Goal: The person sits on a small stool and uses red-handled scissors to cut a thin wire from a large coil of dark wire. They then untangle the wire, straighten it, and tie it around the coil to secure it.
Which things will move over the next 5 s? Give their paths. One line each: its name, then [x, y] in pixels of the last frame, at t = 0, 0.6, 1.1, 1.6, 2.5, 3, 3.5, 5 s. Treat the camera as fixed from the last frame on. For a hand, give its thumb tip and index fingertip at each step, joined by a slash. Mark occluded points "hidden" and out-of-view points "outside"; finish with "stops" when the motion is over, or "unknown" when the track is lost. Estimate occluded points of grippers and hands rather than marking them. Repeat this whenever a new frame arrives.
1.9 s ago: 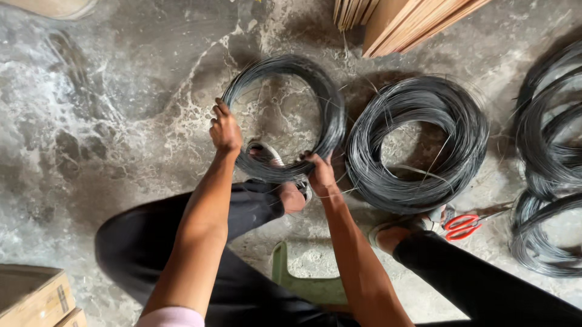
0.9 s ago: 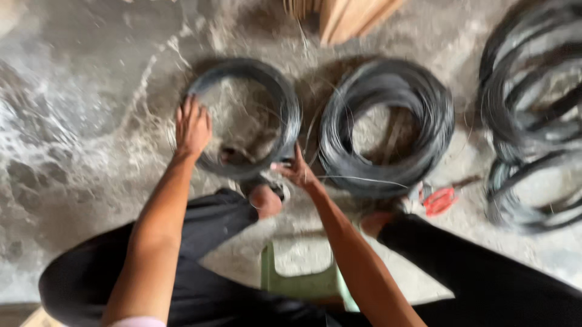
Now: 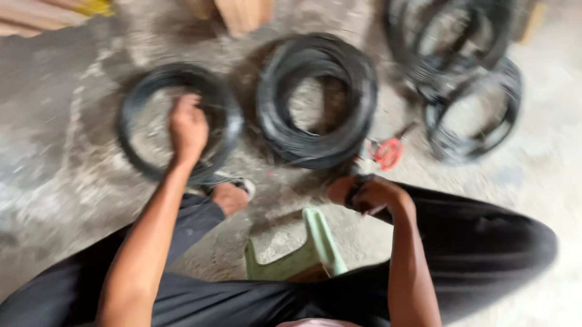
thin coil of dark wire: [180, 124] [180, 124] [180, 124] [180, 124] [181, 121] [156, 118] [150, 120] [150, 120]
red-handled scissors: [395, 145] [396, 141] [409, 148] [362, 234] [289, 146] [302, 144] [288, 164] [258, 142]
left hand: [194, 115]/[199, 104] [198, 103]/[208, 88] [191, 129]/[198, 115] [239, 159]/[201, 136] [235, 159]/[212, 137] [215, 166]/[202, 146] [214, 162]/[183, 144] [218, 129]/[226, 129]
right hand: [359, 219]/[360, 211] [389, 150]/[393, 153] [403, 152]/[403, 153] [368, 287]/[350, 248] [267, 172]/[281, 169] [284, 167]/[299, 161] [287, 174]/[291, 185] [241, 150]/[255, 176]

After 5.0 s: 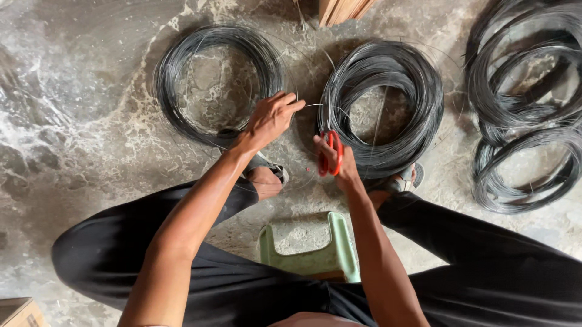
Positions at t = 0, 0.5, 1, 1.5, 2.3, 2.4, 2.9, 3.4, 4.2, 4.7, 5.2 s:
red-handled scissors: [329, 138] [328, 141] [346, 143] [364, 136] [356, 167] [360, 139] [338, 135] [322, 130] [350, 144] [374, 133] [358, 150]
left hand: [292, 114]/[301, 117] [282, 106]/[289, 101] [217, 49]/[202, 43] [249, 86]/[249, 87] [386, 133]/[381, 137] [391, 135]/[387, 135] [312, 78]/[321, 57] [304, 79]/[314, 70] [289, 52]/[293, 42] [314, 170]/[309, 143] [249, 141]/[270, 126]
right hand: [312, 142]/[316, 171] [328, 143]/[318, 160] [350, 150]/[333, 159] [352, 146]/[347, 158] [371, 165]/[366, 167] [363, 147]/[366, 146] [344, 134]/[324, 150] [323, 131]/[303, 147] [342, 150]/[342, 162] [358, 136]/[356, 146] [341, 154]/[347, 148]

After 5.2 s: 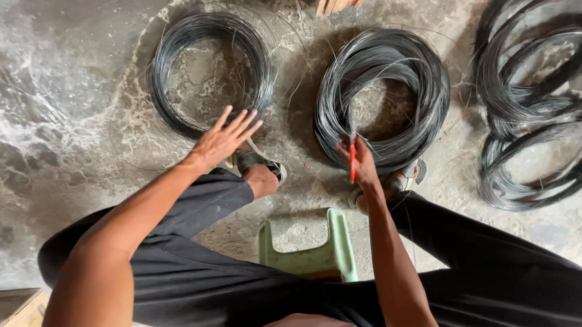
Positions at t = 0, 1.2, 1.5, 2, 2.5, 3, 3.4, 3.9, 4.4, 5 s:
red-handled scissors: [353, 147] [309, 87] [313, 90] [326, 88] [332, 136] [343, 122] [329, 97] [340, 92] [372, 124] [427, 160]
left hand: [239, 140]/[259, 124] [230, 169]/[231, 164] [295, 122]/[292, 111] [302, 84]/[304, 75] [315, 61]/[295, 39] [284, 0]/[289, 3] [281, 14]/[290, 18] [267, 37]/[277, 40] [244, 35]/[257, 52] [359, 132]/[365, 108]
right hand: [335, 152]/[342, 145] [298, 81]/[305, 110] [304, 88]/[309, 116] [312, 88]/[323, 115] [326, 132]/[319, 138] [346, 124]/[326, 136] [324, 117]/[311, 116] [330, 89]/[331, 117] [364, 129]/[357, 144] [430, 163]/[440, 160]

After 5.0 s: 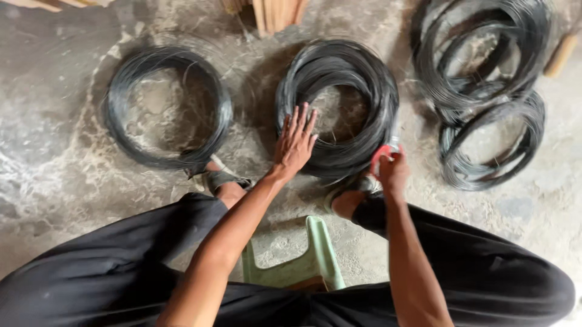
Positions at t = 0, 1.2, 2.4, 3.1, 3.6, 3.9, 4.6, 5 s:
thin coil of dark wire: [168, 107] [164, 107] [176, 111] [136, 106] [145, 106] [184, 121] [177, 114] [160, 117]
red-handled scissors: [386, 154] [356, 148] stops
left hand: [315, 137]/[315, 113] [192, 120]/[172, 111] [236, 151]/[198, 121] [186, 135]/[164, 113] [178, 156]/[163, 137] [232, 166]/[201, 144] [195, 163]/[182, 147] [165, 151]/[150, 144]
right hand: [388, 157]/[398, 153] [228, 120]/[248, 133] [214, 135]/[227, 131] [165, 121]/[182, 121] [128, 146]/[160, 135] [141, 179]/[169, 157] [164, 183]/[177, 150] [208, 156]/[219, 162]

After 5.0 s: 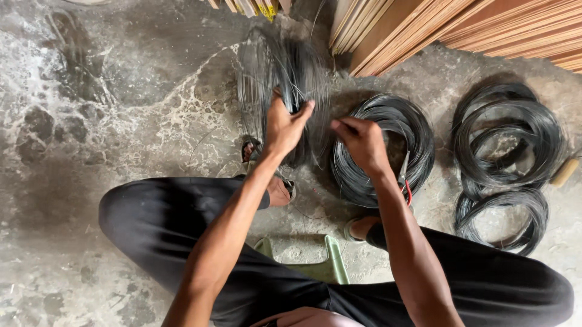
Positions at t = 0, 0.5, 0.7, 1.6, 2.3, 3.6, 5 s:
thin coil of dark wire: [285, 98] [288, 92] [288, 99] [284, 86] [288, 88] [268, 62] [296, 105]
left hand: [311, 112]/[297, 106] [313, 118]/[300, 107] [304, 106]/[297, 103] [302, 98]/[295, 89] [322, 107]/[306, 87] [316, 67]/[271, 39] [322, 119]/[314, 116]
right hand: [335, 127]/[337, 135] [372, 105]/[371, 110] [390, 109]/[388, 110] [355, 130]/[357, 134] [361, 136]/[361, 140] [332, 250]/[332, 249] [400, 93]/[406, 108]

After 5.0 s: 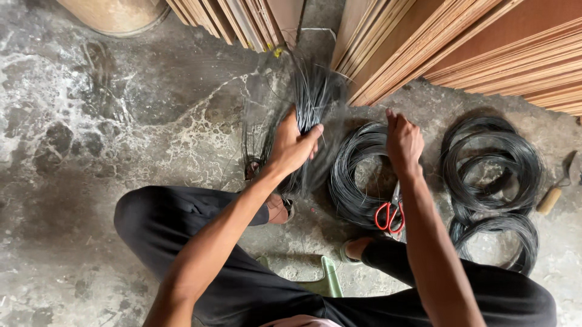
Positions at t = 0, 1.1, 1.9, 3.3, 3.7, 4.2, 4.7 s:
thin coil of dark wire: [298, 120] [306, 115] [298, 127] [362, 128] [359, 131] [358, 132] [365, 143]
left hand: [320, 132]/[313, 129] [344, 129]/[326, 113] [314, 132]/[308, 125] [318, 209]/[314, 210] [318, 213]/[317, 214] [342, 207]/[351, 209] [285, 159]/[279, 151]
right hand: [387, 117]/[393, 131] [347, 146]/[337, 138] [324, 171]/[328, 158] [417, 130]/[404, 139] [400, 142]/[398, 146] [403, 146]/[388, 140] [397, 161]/[402, 150]

